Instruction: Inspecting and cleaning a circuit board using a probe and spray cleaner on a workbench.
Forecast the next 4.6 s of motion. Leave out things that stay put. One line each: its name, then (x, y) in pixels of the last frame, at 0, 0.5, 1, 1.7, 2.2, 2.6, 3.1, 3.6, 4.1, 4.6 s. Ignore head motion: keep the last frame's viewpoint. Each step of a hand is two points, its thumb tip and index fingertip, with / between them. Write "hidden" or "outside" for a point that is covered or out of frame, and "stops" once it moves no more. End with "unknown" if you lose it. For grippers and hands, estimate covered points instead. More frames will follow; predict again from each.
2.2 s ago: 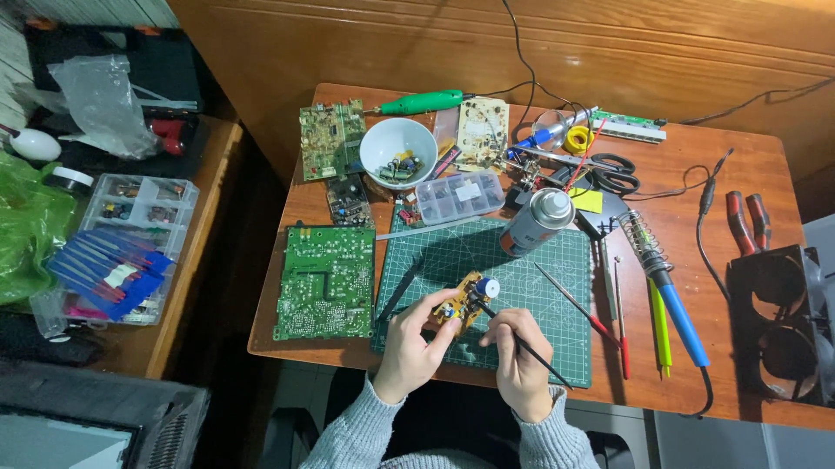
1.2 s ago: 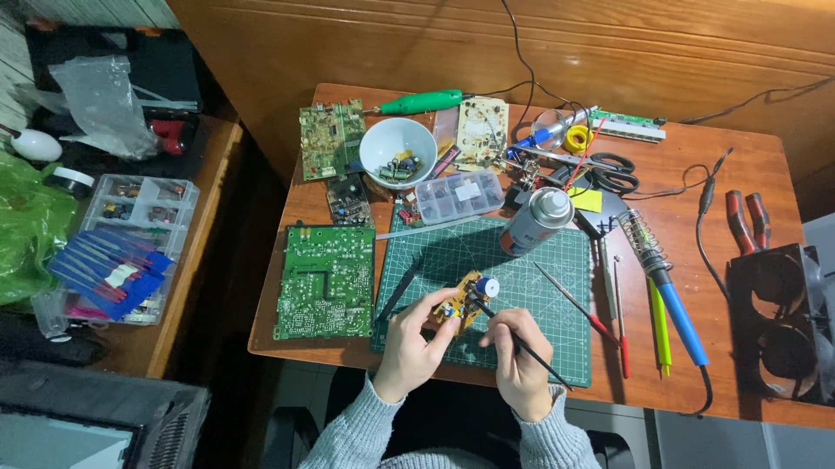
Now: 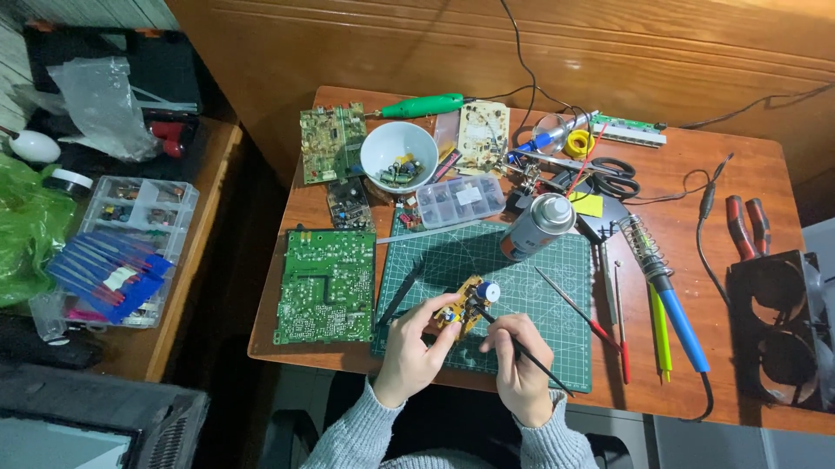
right hand: (504, 327)/(486, 335) (503, 325)/(487, 335) (508, 322)/(490, 328) (505, 334)/(483, 340) (504, 329)/(485, 332) (491, 332)/(478, 330) (496, 331)/(480, 324) (489, 333)/(474, 327) (488, 335)/(473, 329) (496, 331)/(481, 323)

